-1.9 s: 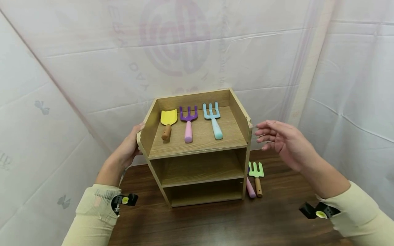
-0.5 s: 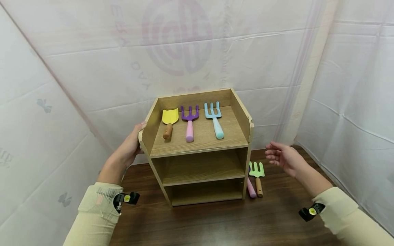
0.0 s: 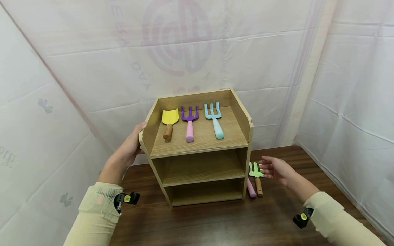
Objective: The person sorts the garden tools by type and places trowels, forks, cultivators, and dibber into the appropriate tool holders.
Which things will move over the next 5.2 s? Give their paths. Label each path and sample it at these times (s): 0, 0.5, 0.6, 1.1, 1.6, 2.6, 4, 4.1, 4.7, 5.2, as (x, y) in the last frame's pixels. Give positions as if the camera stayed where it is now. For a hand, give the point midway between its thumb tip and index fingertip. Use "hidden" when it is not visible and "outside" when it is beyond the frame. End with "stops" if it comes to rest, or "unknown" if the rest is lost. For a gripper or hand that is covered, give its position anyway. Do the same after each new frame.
green garden fork with wooden handle: (257, 177) (257, 177) (257, 177) (257, 177) (257, 177) (260, 176) (262, 173) stops
right hand: (256, 160) (257, 171) (257, 173) (258, 178) (253, 185) (255, 183) (258, 179) stops

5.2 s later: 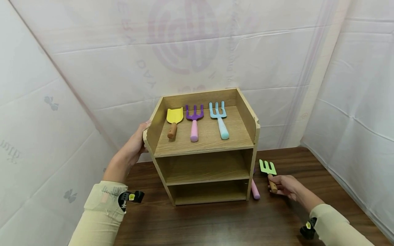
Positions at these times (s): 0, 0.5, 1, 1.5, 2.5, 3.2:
green garden fork with wooden handle: (270, 175) (272, 166) (276, 148) (276, 132) (279, 112) (269, 110)
right hand: (265, 180) (269, 172) (273, 153) (273, 140) (278, 121) (268, 121)

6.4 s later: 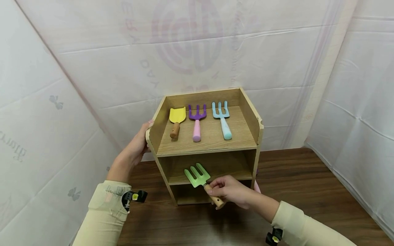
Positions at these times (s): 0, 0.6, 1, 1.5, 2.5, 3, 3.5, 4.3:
green garden fork with wooden handle: (204, 184) (203, 182) (202, 180) (202, 182) (199, 181) (197, 180) (196, 177) (195, 175)
right hand: (203, 192) (200, 190) (200, 187) (197, 191) (195, 199) (193, 198) (192, 196) (191, 194)

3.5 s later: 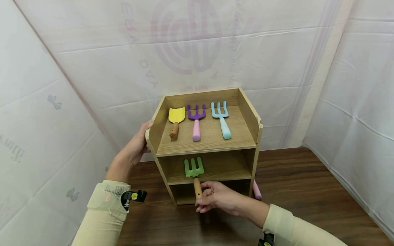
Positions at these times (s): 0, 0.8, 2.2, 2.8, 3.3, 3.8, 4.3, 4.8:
green garden fork with wooden handle: (196, 177) (195, 174) (192, 170) (192, 166) (192, 163) stops
right hand: (191, 195) (191, 194) (185, 200) (182, 191) (185, 188) (194, 192) (218, 206) (247, 205)

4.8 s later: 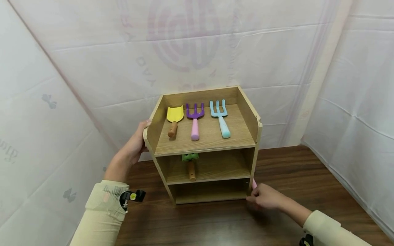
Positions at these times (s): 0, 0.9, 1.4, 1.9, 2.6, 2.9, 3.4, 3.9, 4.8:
purple trowel with pink handle: (254, 181) (255, 187) (256, 184) (256, 178) (256, 177) (256, 177) (256, 176) (259, 174) (262, 169)
right hand: (247, 204) (253, 184) (254, 185) (254, 185) (253, 184) (254, 184) (254, 181) (256, 180) (261, 175)

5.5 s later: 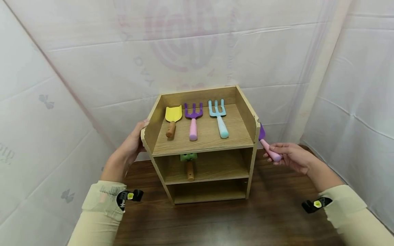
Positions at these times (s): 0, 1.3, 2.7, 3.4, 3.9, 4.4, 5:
purple trowel with pink handle: (263, 141) (261, 114) (223, 165) (215, 184) (218, 178) (218, 176) (222, 169)
right hand: (265, 150) (268, 128) (234, 180) (227, 197) (225, 189) (220, 187) (219, 178)

